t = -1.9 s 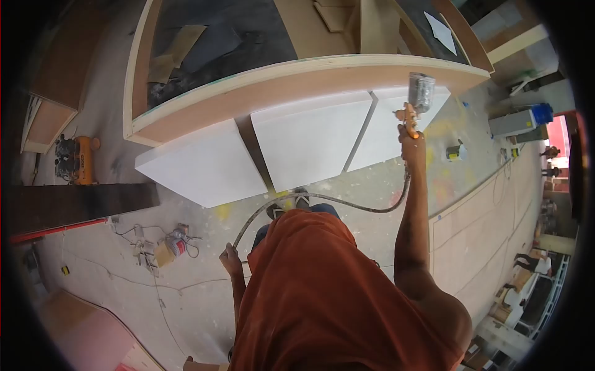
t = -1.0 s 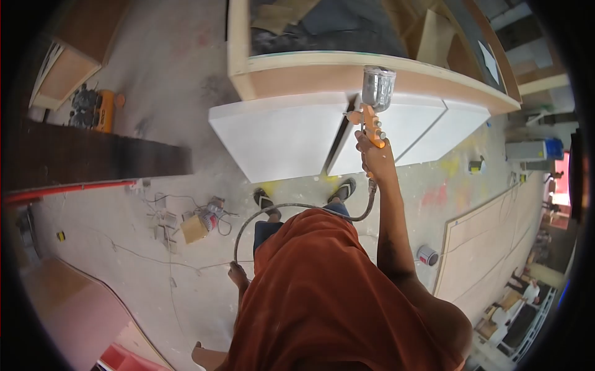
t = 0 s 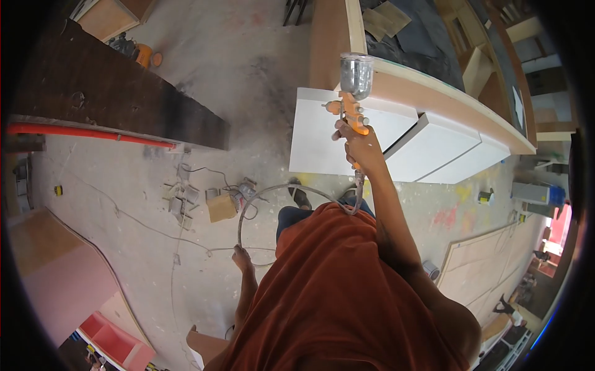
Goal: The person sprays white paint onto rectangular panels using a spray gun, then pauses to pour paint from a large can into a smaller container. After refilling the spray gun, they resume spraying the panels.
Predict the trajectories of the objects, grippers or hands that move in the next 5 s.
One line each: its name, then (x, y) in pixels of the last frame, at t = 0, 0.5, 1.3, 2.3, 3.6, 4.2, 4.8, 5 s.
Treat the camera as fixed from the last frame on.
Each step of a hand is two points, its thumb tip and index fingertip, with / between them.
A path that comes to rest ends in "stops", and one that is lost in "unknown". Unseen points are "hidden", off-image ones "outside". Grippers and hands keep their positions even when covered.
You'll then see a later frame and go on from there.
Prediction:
orange spray gun with metal cup: (351, 104) (376, 111) (456, 140) (339, 96) (458, 180) (452, 256) (481, 262) (495, 253)
paint-covered air hose: (288, 185) (298, 184) (339, 187) (287, 188) (341, 185) (379, 222) (471, 234) (485, 236)
left hand: (235, 245)/(243, 251) (241, 238)/(247, 244) (261, 214)/(265, 227) (244, 253)/(252, 259) (266, 216)/(266, 217) (332, 223)/(328, 218) (454, 200)/(450, 202) (498, 230)/(493, 237)
right hand: (340, 124)/(339, 134) (364, 129)/(367, 143) (444, 149)/(441, 154) (330, 118)/(331, 130) (449, 192)/(440, 198) (442, 267)/(442, 261) (474, 260)/(476, 256) (490, 254)/(489, 252)

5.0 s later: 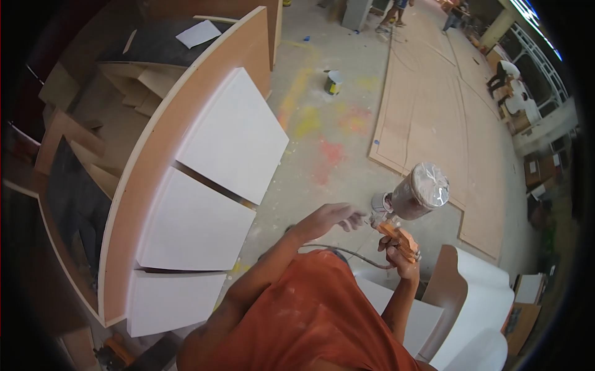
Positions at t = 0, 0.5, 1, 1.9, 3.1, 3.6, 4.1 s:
orange spray gun with metal cup: (397, 223) (399, 112) (375, 50) outside (335, 28) (329, 59) (309, 100)
paint-covered air hose: (346, 251) (397, 161) (375, 106) (353, 65) (356, 87) (339, 123) (345, 127)
left hand: (352, 210)/(362, 215) (383, 112)/(383, 116) (369, 61)/(365, 56) (342, 104)/(340, 107) (388, 102)/(394, 109) (360, 129)/(356, 132) (334, 138)/(335, 143)
right hand: (387, 250)/(386, 237) (403, 130)/(396, 132) (393, 54)/(375, 54) outside (346, 33)/(346, 36) (333, 63)/(331, 65) (316, 101)/(317, 103)

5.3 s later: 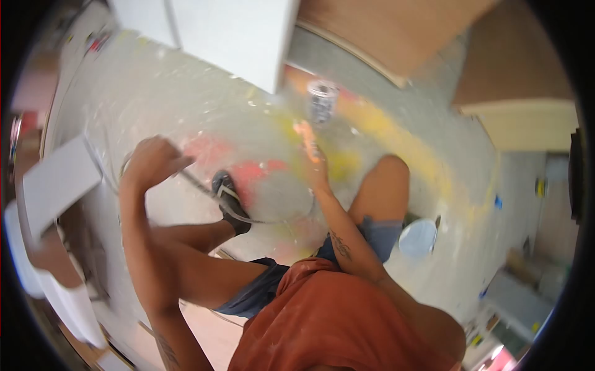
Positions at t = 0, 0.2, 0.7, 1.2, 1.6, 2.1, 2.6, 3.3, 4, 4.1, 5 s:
orange spray gun with metal cup: (311, 130) (307, 135) (283, 144) (265, 150) (265, 153) (263, 159) (274, 152) (298, 148) (489, 125) (454, 119) (316, 124)
paint-covered air hose: (242, 218) (205, 194) (219, 208) (222, 144) (284, 117) (284, 117) (284, 117) (228, 146) (303, 204) (280, 195) (241, 205)
green paint can with open lid: (417, 237) (417, 237) (417, 237) (417, 237) (417, 237) (417, 237) (427, 221) stops
left hand: (188, 160)/(166, 169) (191, 161)/(169, 174) (196, 164)/(175, 175) (385, 196)/(381, 189) (358, 205)/(353, 200) (418, 204)/(412, 202) (427, 206)/(427, 201) (323, 128)/(304, 151) (177, 159)/(174, 160) (156, 150)/(145, 151) (149, 184)/(140, 184)
right hand: (300, 147)/(302, 135) (300, 158)/(301, 138) (277, 172)/(282, 163) (263, 184)/(268, 175) (259, 188)/(264, 179) (262, 186)/(266, 176) (269, 185)/(273, 176) (290, 170)/(291, 161) (477, 151)/(466, 139) (439, 137)/(433, 131) (307, 143)/(309, 146)

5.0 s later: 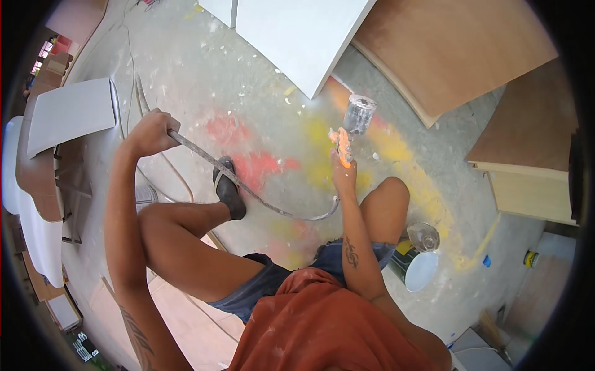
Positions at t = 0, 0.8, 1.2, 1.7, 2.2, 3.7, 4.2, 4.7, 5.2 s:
orange spray gun with metal cup: (347, 136) (515, 32) hidden (526, 25) (405, 94) hidden hidden hidden (406, 97)
paint-covered air hose: (251, 192) (306, 137) (318, 135) (314, 149) (279, 194) (324, 135) (330, 161) (328, 168) (284, 204)
left hand: (173, 139)/(163, 136) (173, 127)/(163, 125) (176, 130)/(166, 130) (182, 131)/(167, 132) (187, 135)/(173, 135) (197, 120)/(187, 121) (207, 131)/(199, 129) (219, 133)/(203, 132) (215, 135)/(202, 133)
right hand: (334, 152)/(334, 156) (486, 34)/(479, 45) (517, 26)/(507, 24) (506, 23)/(503, 36) (387, 111)/(385, 127) (506, 13)/(501, 27) (515, 20)/(504, 23) (529, 39)/(522, 51) (390, 116)/(386, 125)

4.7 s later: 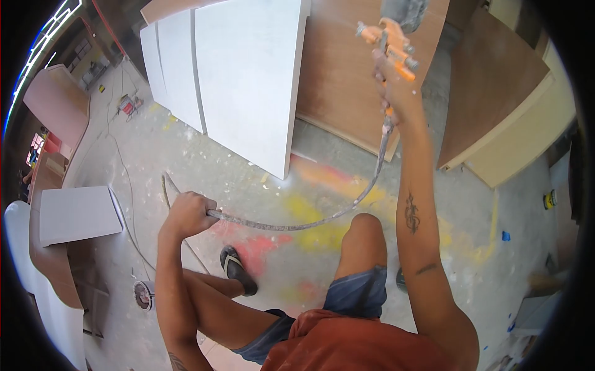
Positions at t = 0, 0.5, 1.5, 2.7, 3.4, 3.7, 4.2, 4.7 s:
orange spray gun with metal cup: (393, 39) (333, 150) (306, 211) (244, 178) (238, 117) (244, 186) (215, 91) (233, 175)
paint-covered air hose: (307, 226) (281, 263) (217, 237) (184, 212) (193, 199) (175, 218) (200, 173) (173, 215)
left hand: (214, 215)/(204, 217) (212, 218)/(204, 218) (201, 167)/(192, 162) (135, 162)/(132, 171) (135, 169)/(130, 177) (138, 166)/(135, 173) stops
right hand: (375, 53)/(378, 65) (326, 169)/(328, 176) (289, 225)/(289, 231) (229, 188)/(232, 196) (226, 132)/(229, 141) (231, 194)/(234, 204) (210, 104)/(210, 114) (221, 187)/(224, 197)

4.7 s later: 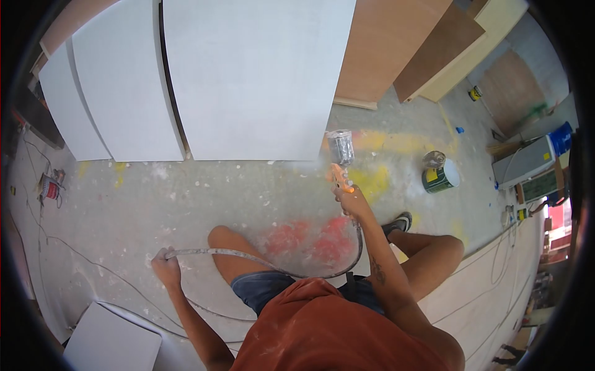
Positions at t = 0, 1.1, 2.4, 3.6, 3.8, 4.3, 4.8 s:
orange spray gun with metal cup: (339, 170) (339, 146) (382, 58) (348, 107) (320, 165) (356, 50) (313, 169)
paint-covered air hose: (270, 265) (261, 266) (267, 197) (240, 237) (256, 261) (263, 203) (256, 260)
left hand: (169, 248)/(168, 261) (168, 245)/(169, 257) (177, 237)/(174, 252) (177, 239)/(175, 252) stops
right hand: (335, 188)/(338, 196) (333, 166)/(335, 175) (359, 73)/(356, 85) (334, 132)/(336, 140) (318, 183)/(322, 189) (336, 73)/(332, 79) (310, 191)/(317, 199)

